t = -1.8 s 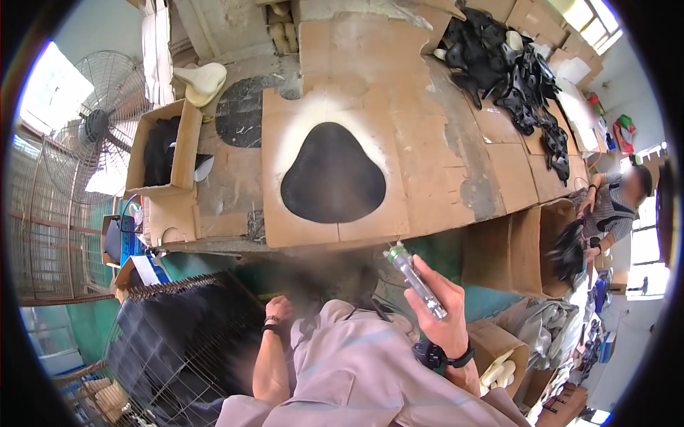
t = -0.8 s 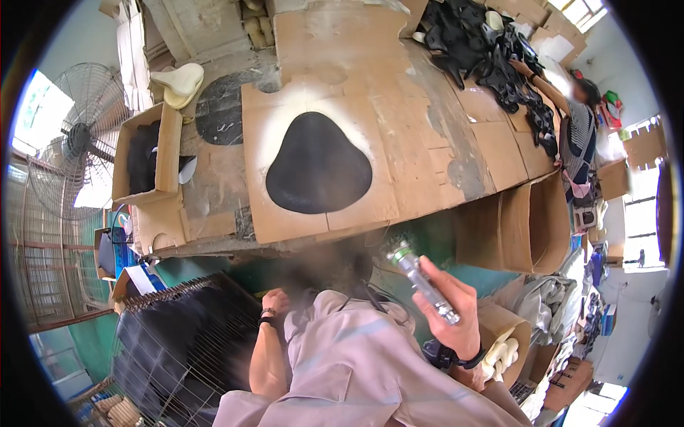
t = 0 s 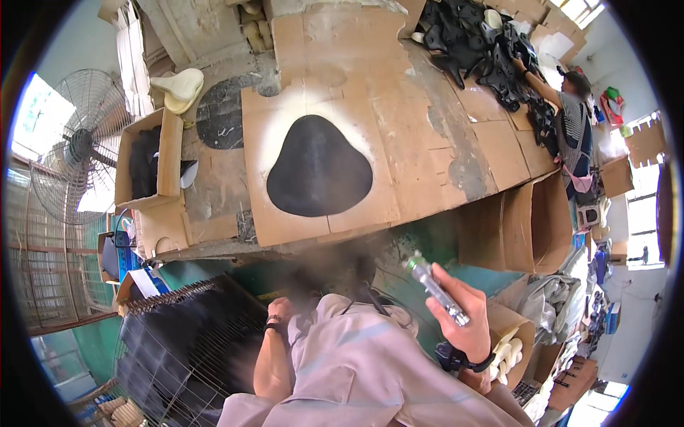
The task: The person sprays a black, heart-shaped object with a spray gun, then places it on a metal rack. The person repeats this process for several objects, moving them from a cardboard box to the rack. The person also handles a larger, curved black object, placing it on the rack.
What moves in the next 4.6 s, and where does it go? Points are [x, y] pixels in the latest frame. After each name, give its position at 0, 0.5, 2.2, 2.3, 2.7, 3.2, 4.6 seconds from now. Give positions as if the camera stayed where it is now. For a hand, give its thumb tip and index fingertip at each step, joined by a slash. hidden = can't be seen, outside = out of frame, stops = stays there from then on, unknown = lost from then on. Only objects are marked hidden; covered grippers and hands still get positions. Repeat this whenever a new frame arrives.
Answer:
metal spray gun: [433, 286] [422, 301] [393, 146] stops
black saddle cover: [320, 171] [320, 171] [320, 171] [320, 171] [315, 168] [299, 172] [119, 370]
left hand: [286, 300]/[287, 298] [288, 301]/[289, 304] [283, 343]/[283, 338] [271, 327]/[273, 322] [278, 243]/[283, 244] [287, 218]/[292, 210] [132, 409]/[129, 405]
right hand: [432, 305]/[436, 268] [421, 314]/[424, 284] [367, 176]/[367, 171] [367, 174]/[367, 172] [351, 165]/[354, 161] [317, 154]/[319, 147] [308, 262]/[304, 250]

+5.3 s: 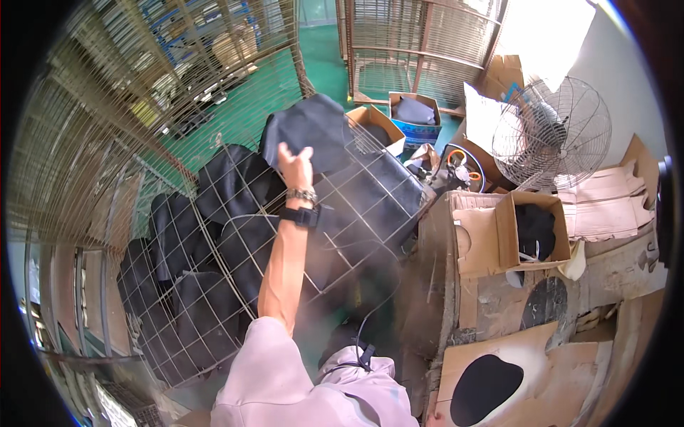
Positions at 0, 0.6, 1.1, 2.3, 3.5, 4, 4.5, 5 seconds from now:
black saddle cover: [308, 133] [322, 132] stops
left hand: [312, 147]/[290, 143] [359, 353]/[359, 340] [313, 389]/[313, 390] [337, 348]/[339, 348] [372, 321]/[373, 320] [347, 324]/[350, 325] [375, 329]/[375, 326] [361, 327]/[360, 328]
right hand: [427, 403]/[433, 400] outside outside outside outside outside outside outside

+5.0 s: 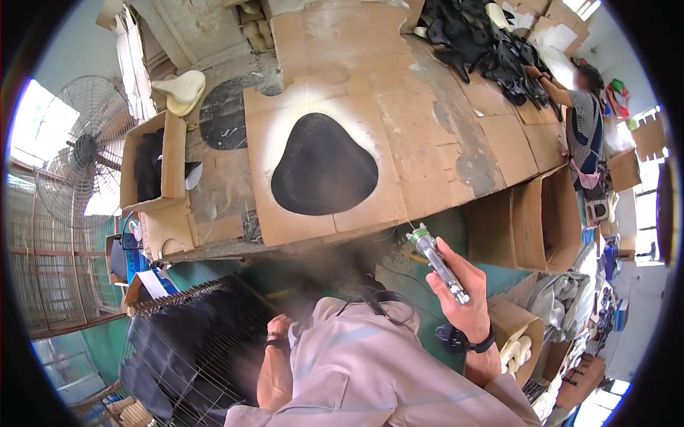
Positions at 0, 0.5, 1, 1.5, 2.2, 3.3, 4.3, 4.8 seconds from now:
metal spray gun: [436, 262] [445, 285] [445, 303] [437, 296] [461, 285] [330, 301] [359, 309] [446, 286]
black saddle cover: [324, 169] [324, 169] [324, 169] [324, 169] [324, 167] [130, 419] outside hidden
left hand: [286, 316]/[288, 315] [281, 300]/[283, 299] [285, 307]/[287, 305] [275, 241]/[273, 237] [282, 191]/[280, 192] outside/[122, 421] [201, 357]/[188, 343] [289, 327]/[288, 325]
right hand: [432, 278]/[440, 240] [446, 304]/[448, 265] [456, 316]/[452, 278] [437, 309]/[443, 276] [459, 299]/[466, 269] [340, 313]/[322, 294] [370, 323]/[351, 294] [443, 299]/[452, 262]

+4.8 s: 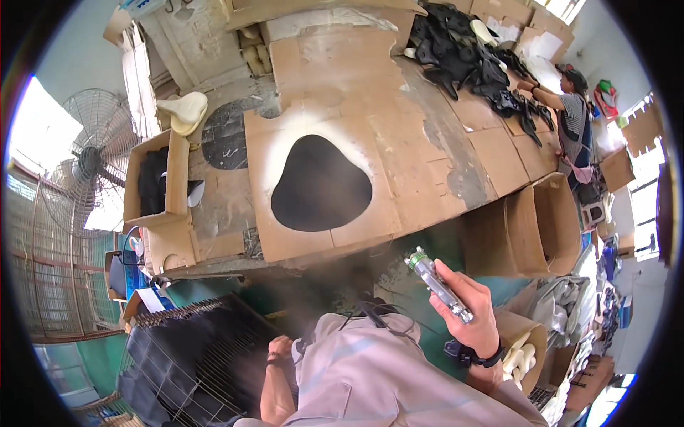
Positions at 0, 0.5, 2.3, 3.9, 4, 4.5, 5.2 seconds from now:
metal spray gun: [436, 284] [427, 291] [429, 281] [428, 264] [433, 275] [433, 298] [436, 301]
left hand: [291, 341]/[290, 340] [271, 287]/[305, 266] unknown
right hand: [435, 297]/[440, 261] [425, 305]/[426, 272] [427, 294]/[429, 262] [428, 277]/[427, 242] [437, 287]/[435, 253] [445, 315]/[432, 276] [438, 315]/[440, 280]

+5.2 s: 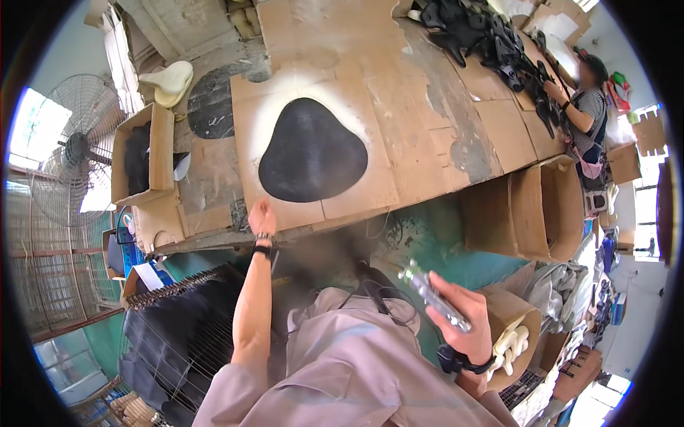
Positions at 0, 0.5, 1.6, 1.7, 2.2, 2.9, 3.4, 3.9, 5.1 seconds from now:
metal spray gun: [432, 296] [453, 291] [367, 260] [354, 262] [290, 291] [317, 291] [439, 255] [432, 250] [436, 266]
black saddle cover: [312, 155] [320, 149] [144, 389] [146, 425] outside outside stops
left hand: [270, 206]/[264, 200] [279, 190]/[260, 185] [179, 408]/[165, 392] outside outside outside [281, 316]/[272, 309] [290, 326]/[289, 322] [290, 320]/[290, 316]
right hand: [433, 311]/[438, 274] [452, 300]/[460, 268] [373, 274]/[352, 260] [361, 273]/[338, 265] [299, 300]/[272, 299] [322, 310]/[298, 294] [432, 280]/[436, 241] [430, 271]/[434, 232] [437, 280]/[440, 245]

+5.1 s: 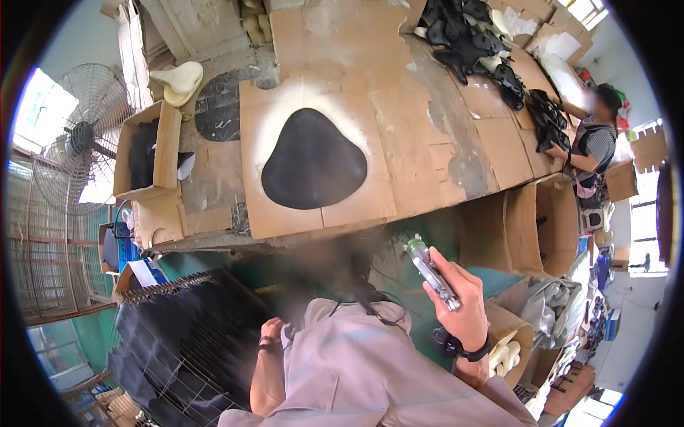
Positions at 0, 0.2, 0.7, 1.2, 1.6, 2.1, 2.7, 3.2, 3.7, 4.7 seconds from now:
metal spray gun: [430, 272] [427, 279] [447, 284] [440, 296] [434, 290] [423, 271] [386, 119] [388, 128] hidden hidden
black saddle cover: [313, 163] [313, 163] [313, 163] [313, 163] [310, 164] [289, 152] [251, 421] outside outside outside
left hand: [282, 327]/[283, 323] [275, 310]/[275, 307] [267, 273]/[265, 267] [277, 199]/[265, 188] [273, 194]/[265, 190] [233, 180]/[238, 167] [262, 424]/[242, 409] outside unknown
right hand: [430, 285]/[433, 251] [435, 300]/[431, 257] [442, 304]/[446, 267] [435, 310]/[441, 277] [435, 298]/[440, 269] [425, 282]/[422, 248] [382, 131]/[389, 111] [372, 158]/[366, 144] [304, 260]/[292, 249] [272, 288]/[264, 280]

